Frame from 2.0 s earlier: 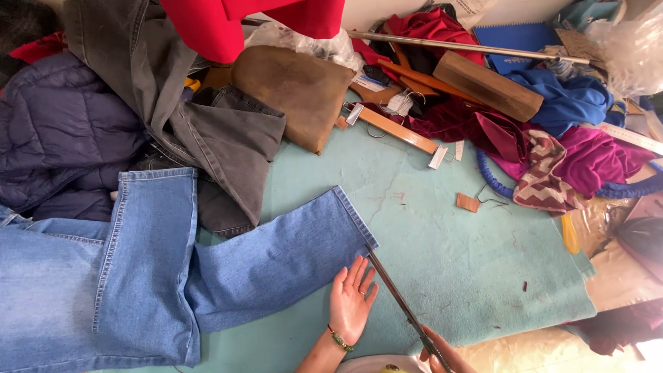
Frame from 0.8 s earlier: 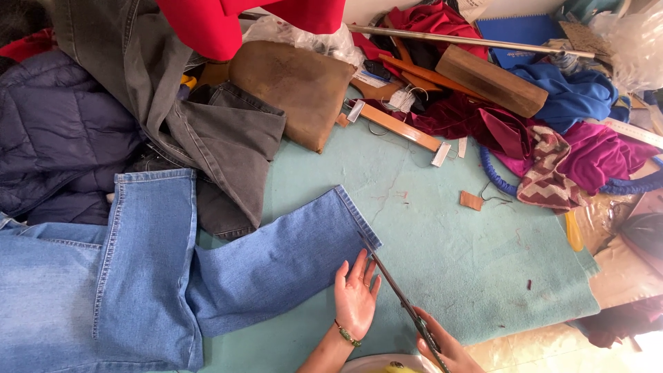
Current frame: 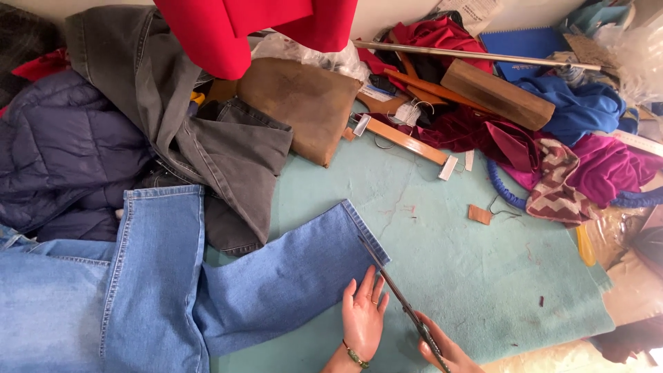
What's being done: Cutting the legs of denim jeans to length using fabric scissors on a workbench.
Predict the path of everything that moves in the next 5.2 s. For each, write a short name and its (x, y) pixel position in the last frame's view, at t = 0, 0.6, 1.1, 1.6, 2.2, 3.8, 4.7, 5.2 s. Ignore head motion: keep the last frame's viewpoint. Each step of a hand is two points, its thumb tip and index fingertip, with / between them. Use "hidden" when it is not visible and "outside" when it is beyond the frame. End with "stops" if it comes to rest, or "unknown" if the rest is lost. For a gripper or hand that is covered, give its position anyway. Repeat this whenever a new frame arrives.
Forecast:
large fabric scissors: (410, 313) (408, 303) (411, 309) (411, 307) (406, 298) hidden hidden (409, 316)
left hand: (354, 281)/(373, 267) (356, 282)/(375, 268) (356, 283)/(375, 268) (356, 283)/(376, 267) (353, 282)/(374, 267) (373, 292)/(375, 266) (364, 269)/(361, 257) (358, 279)/(363, 276)
right hand: (417, 335)/(413, 313) (417, 327)/(415, 311) (415, 326)/(413, 312) (419, 328)/(405, 321) (411, 317)/(404, 300) unknown

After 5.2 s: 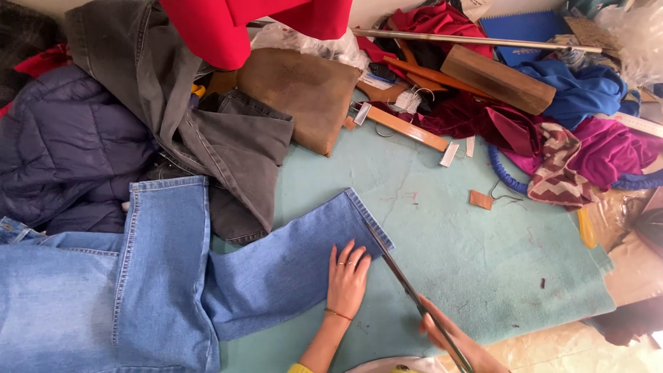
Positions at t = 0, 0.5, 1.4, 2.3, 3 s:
large fabric scissors: (413, 295) (397, 279) (387, 264) (377, 250) (377, 249)
left hand: (362, 262)/(367, 259) (362, 266)/(368, 261) (365, 268)/(369, 265) (368, 275)/(373, 271) (369, 276)/(375, 271)
right hand: (427, 315)/(416, 297) (404, 294)/(397, 278) (392, 275)/(383, 273) (379, 258)/(374, 254) (378, 256)/(378, 265)

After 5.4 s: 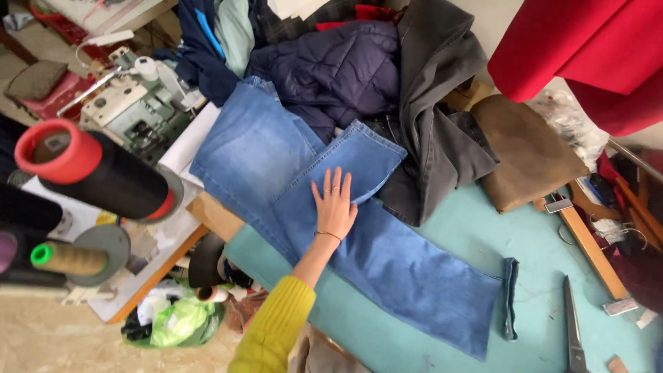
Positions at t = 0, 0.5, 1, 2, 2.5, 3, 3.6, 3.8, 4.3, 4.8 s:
blue denim jeans: (316, 207) (316, 201) (316, 166) (329, 205) stops
large fabric scissors: (575, 342) (575, 342) (575, 342) (575, 342) (575, 342) (575, 342) (575, 342) (572, 370) outside outside
denim hem strip: (510, 298) (504, 294) (513, 277) (587, 310) (570, 336) stops
left hand: (352, 205)/(349, 175) (356, 189)/(363, 180) (391, 189)/(395, 190) (443, 318)/(442, 292) (471, 261)/(484, 252) (476, 289)/(500, 262) (461, 321)/(476, 307) (456, 315)/(473, 310) (461, 313)/(468, 314) (469, 312)/(474, 313)

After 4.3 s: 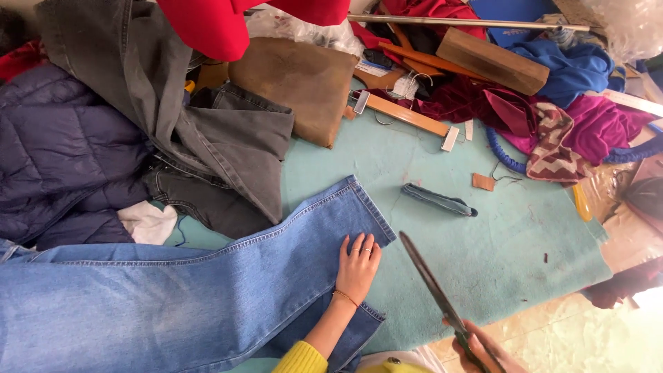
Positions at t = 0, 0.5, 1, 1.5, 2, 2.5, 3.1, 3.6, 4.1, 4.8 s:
large fabric scissors: (448, 309) (425, 292) (416, 282) (413, 281) (414, 280) (408, 271) (402, 263) (391, 247) (389, 247) (381, 237)
right hand: (471, 336)/(445, 322) (426, 304)/(422, 287) (419, 297)/(411, 284) (416, 293)/(404, 286) (415, 290)/(406, 294) (410, 280)/(398, 279) (404, 272)/(405, 287) (390, 257)/(388, 265) (388, 251)/(387, 262) (376, 238)/(386, 252)

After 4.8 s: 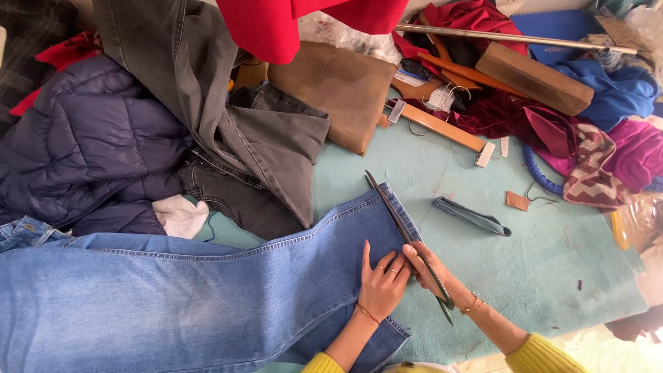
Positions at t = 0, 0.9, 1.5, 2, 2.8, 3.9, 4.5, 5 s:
blue denim jeans: (202, 307) (202, 307) (202, 307) (199, 298) (200, 295) (254, 279) (237, 282) (213, 293)
large fabric scissors: (410, 247) (411, 239) (497, 199) (502, 200) stops
denim hem strip: (402, 211) (402, 211) (502, 174) stops
left hand: (406, 264)/(408, 264) (410, 264)/(408, 270) (357, 276)/(358, 268) (267, 262)/(265, 266) (274, 255)/(256, 225) (387, 220)/(374, 218) (389, 220)/(375, 222) (401, 227)/(393, 206)
right hand: (404, 248)/(413, 262) (403, 239)/(412, 255) (491, 226)/(509, 198) (364, 307)/(377, 295) (392, 270)/(387, 241) (441, 268)/(447, 255) (446, 267)/(449, 261) (462, 271)/(464, 257)

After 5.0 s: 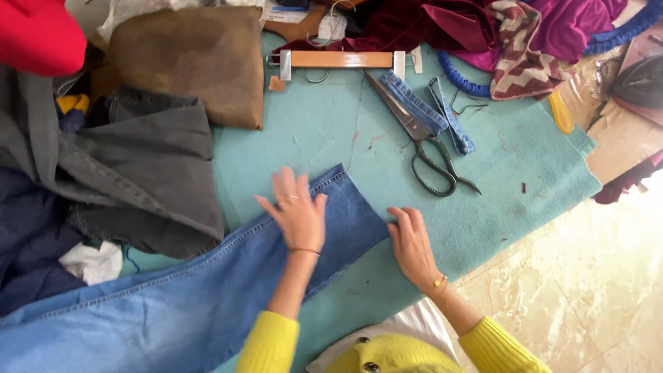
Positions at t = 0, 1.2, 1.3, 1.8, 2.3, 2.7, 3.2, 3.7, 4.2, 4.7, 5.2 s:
large fabric scissors: (418, 133) (418, 133) (418, 140) (467, 293) (437, 295) (422, 287) (416, 286) (413, 284) stops
left hand: (322, 197)/(304, 181) (373, 268)/(366, 249) (365, 278)/(364, 262) (371, 252)/(374, 249) (379, 239)/(376, 246) (379, 238)/(381, 245) (381, 240)/(382, 250) (379, 242)/(380, 252) (380, 243)/(379, 255) stops
right hand: (391, 224)/(390, 209) (425, 166)/(434, 136) (430, 171)/(437, 147) (494, 310)/(473, 288) (447, 318)/(433, 286) (427, 311)/(420, 274) (422, 305)/(414, 271) (420, 301)/(413, 276) (416, 300)/(412, 274) (410, 297)/(405, 277) (411, 297)/(413, 274)

